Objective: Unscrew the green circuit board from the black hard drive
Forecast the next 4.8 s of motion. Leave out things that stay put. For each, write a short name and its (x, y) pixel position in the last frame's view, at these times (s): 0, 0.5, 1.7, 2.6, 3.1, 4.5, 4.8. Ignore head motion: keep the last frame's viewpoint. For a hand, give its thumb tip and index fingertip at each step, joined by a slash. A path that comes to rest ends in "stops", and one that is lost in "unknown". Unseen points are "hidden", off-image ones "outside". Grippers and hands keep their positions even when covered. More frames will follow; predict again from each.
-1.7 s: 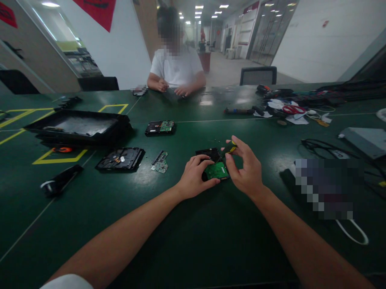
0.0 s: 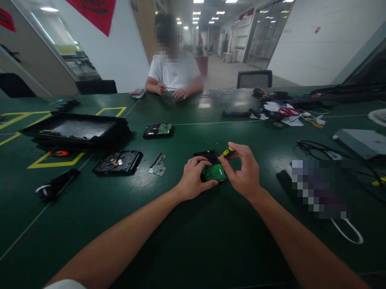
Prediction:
yellow and black screwdriver: (226, 153) (223, 148) (229, 144) (224, 143) (223, 146) stops
right hand: (223, 158)/(228, 143) (227, 146)/(225, 140) (224, 140)/(222, 141) (225, 134)/(219, 141) (221, 140)/(221, 141) (223, 136)/(215, 140) (221, 139)/(221, 141)

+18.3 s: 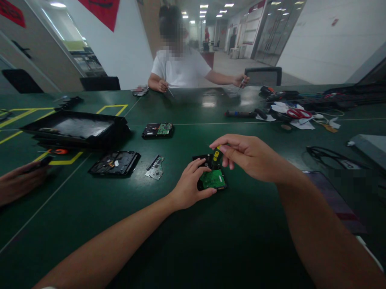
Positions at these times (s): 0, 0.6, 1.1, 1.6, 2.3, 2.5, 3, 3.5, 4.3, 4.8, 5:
right hand: (220, 149)/(210, 149) (220, 148)/(214, 152) (217, 152)/(218, 151) (218, 148)/(213, 149) (220, 146)/(212, 147) (217, 150)/(217, 150) (221, 145)/(212, 147) (218, 148)/(216, 151) (217, 148)/(218, 148) (221, 145)/(212, 146) (218, 147)/(219, 148)

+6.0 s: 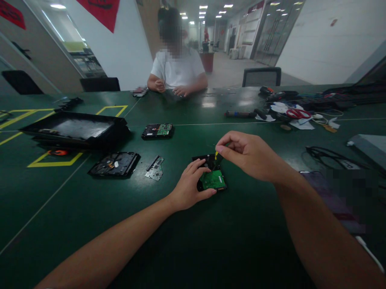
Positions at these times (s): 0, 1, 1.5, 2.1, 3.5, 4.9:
right hand: (216, 148)/(218, 149) (217, 147)/(219, 147) (219, 146)/(211, 147) (216, 151)/(217, 151) (219, 146)/(211, 148) (220, 149)/(215, 142)

